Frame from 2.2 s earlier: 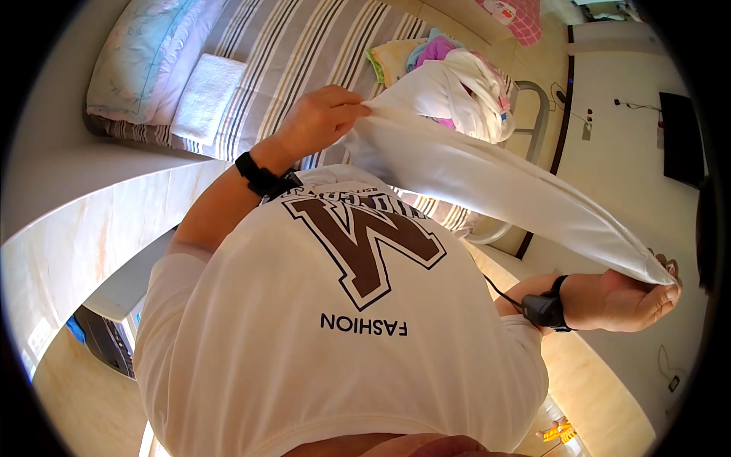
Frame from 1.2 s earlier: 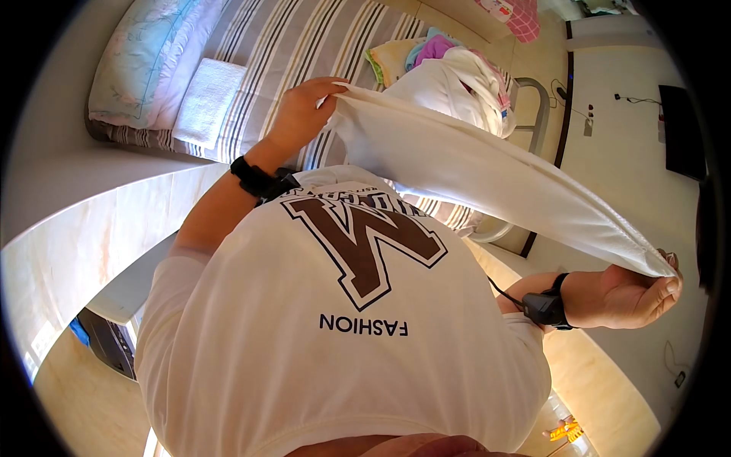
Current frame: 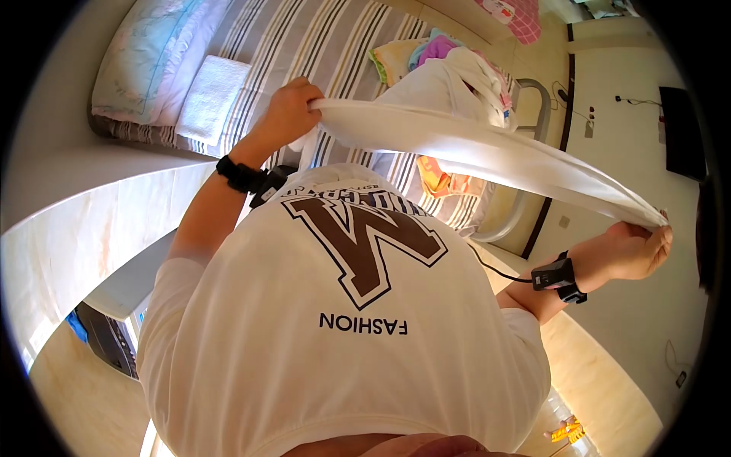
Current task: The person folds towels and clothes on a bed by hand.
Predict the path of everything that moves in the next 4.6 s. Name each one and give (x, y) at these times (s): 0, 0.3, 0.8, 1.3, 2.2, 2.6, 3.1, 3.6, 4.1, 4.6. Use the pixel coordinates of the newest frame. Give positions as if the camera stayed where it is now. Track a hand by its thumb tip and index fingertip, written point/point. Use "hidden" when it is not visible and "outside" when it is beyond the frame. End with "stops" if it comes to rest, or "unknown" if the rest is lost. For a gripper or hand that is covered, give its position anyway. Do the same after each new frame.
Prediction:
large white towel: (485, 151) (469, 144) (455, 147) (448, 139) (452, 142) (446, 135) (372, 52) (269, 130) (280, 156) (307, 138)
left hand: (316, 108)/(322, 101) (285, 96)/(285, 88) (261, 109)/(258, 102) (253, 96)/(253, 84) (261, 106)/(258, 100) (224, 85)/(232, 68) unknown
right hand: (671, 229)/(666, 220) (670, 247)/(668, 237) (666, 253)/(664, 244) (671, 256)/(670, 247) (672, 250)/(671, 243) (656, 219)/(658, 216) (639, 174)/(636, 162) (459, 247)/(459, 244) (398, 249)/(396, 250) (413, 210)/(412, 211)

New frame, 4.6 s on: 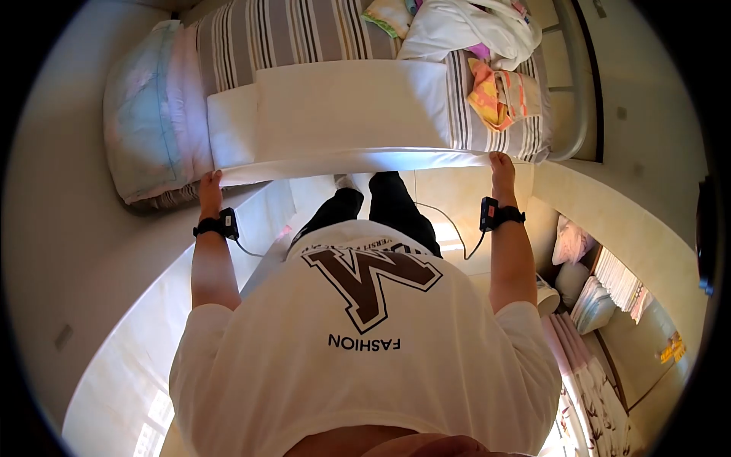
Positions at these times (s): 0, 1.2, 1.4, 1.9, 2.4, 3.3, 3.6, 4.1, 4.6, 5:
large white towel: (354, 123) (348, 96) (348, 97) (349, 98) (349, 92) (368, 114) (356, 103) (349, 102) (349, 97) (361, 99)
left hand: (218, 172)/(218, 173) (292, 71)/(293, 65) (297, 73)/(296, 68) (299, 66)/(297, 64) (282, 75)/(276, 64) (280, 135)/(272, 140) (279, 111)/(270, 112) (283, 92)/(280, 88) (286, 72)/(283, 66) (285, 76)/(278, 74)
right hand: (491, 154)/(490, 155) (441, 70)/(442, 74) (445, 68)/(445, 71) (439, 67)/(442, 69) (436, 75)/(443, 76) (456, 142)/(461, 147) (434, 109)/(441, 100) (413, 90)/(424, 79) stops

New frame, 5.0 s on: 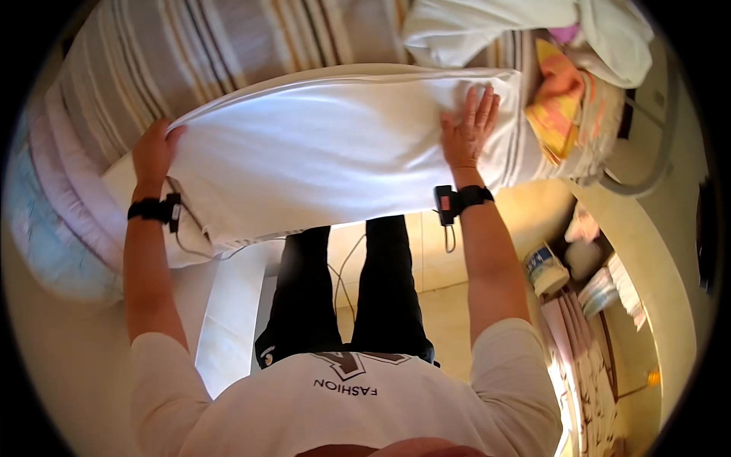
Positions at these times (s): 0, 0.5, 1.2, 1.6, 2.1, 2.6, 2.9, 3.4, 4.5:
large white towel: (337, 149) (359, 147) (376, 157) (402, 153) (425, 152) (446, 167) (451, 164) (432, 152) (380, 144)
crumpled white cloth: (531, 16) (531, 16) (531, 16) (531, 16) (531, 16) (531, 16) (531, 16) (531, 16) (500, 50)
left hand: (182, 126)/(169, 126) (312, 137)/(318, 104) (418, 109)/(429, 80) (459, 102)/(468, 90) (481, 97)/(491, 96) (496, 150)/(503, 140) (505, 139)/(514, 130) (486, 103)/(485, 90) (469, 51)/(469, 32)
right hand: (443, 110)/(472, 88) (493, 170)/(505, 173) (478, 195)/(490, 190) (479, 201)/(491, 195) (486, 205)/(496, 196) (488, 195)/(510, 164) (495, 194)/(503, 165) (490, 209)/(483, 203) (484, 188)/(495, 181)

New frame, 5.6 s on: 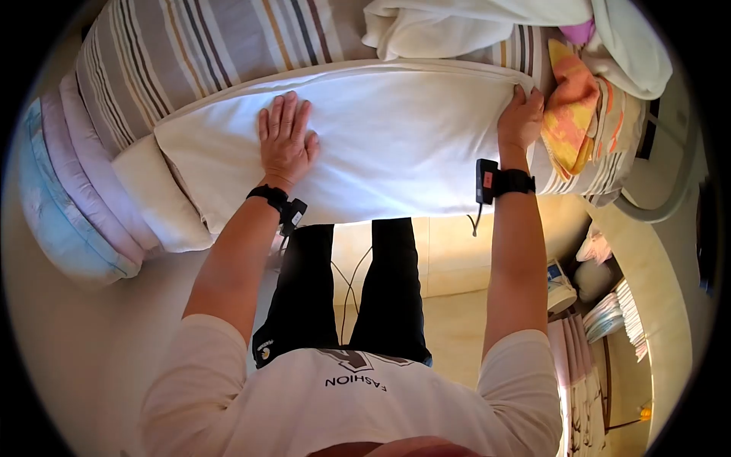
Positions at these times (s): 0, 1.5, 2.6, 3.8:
large white towel: (354, 143) (266, 147) (276, 169) (287, 161)
right hand: (517, 84)/(534, 87) (359, 90)/(381, 60) (353, 113)/(371, 83) (407, 145)/(429, 119)

